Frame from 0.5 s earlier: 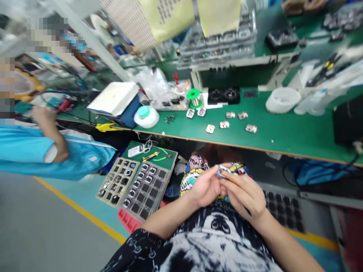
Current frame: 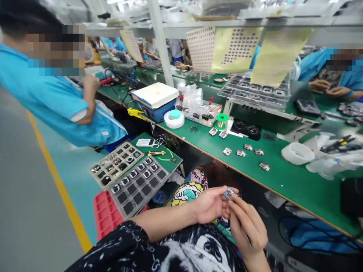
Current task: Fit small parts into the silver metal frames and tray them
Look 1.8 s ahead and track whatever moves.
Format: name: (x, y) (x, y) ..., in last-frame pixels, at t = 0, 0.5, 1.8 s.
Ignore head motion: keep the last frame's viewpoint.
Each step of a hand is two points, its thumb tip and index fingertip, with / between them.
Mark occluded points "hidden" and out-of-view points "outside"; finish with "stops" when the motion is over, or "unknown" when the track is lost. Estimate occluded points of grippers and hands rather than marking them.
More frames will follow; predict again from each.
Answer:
small silver metal frame with blue part: (229, 194) (221, 190) (221, 187)
thin metal tweezers: (242, 224) (233, 219) (234, 219)
left hand: (225, 186)/(237, 191) (219, 183)/(230, 187) (218, 179)/(228, 179)
right hand: (232, 208)/(229, 204) (225, 204)/(220, 201) (225, 204)/(224, 194)

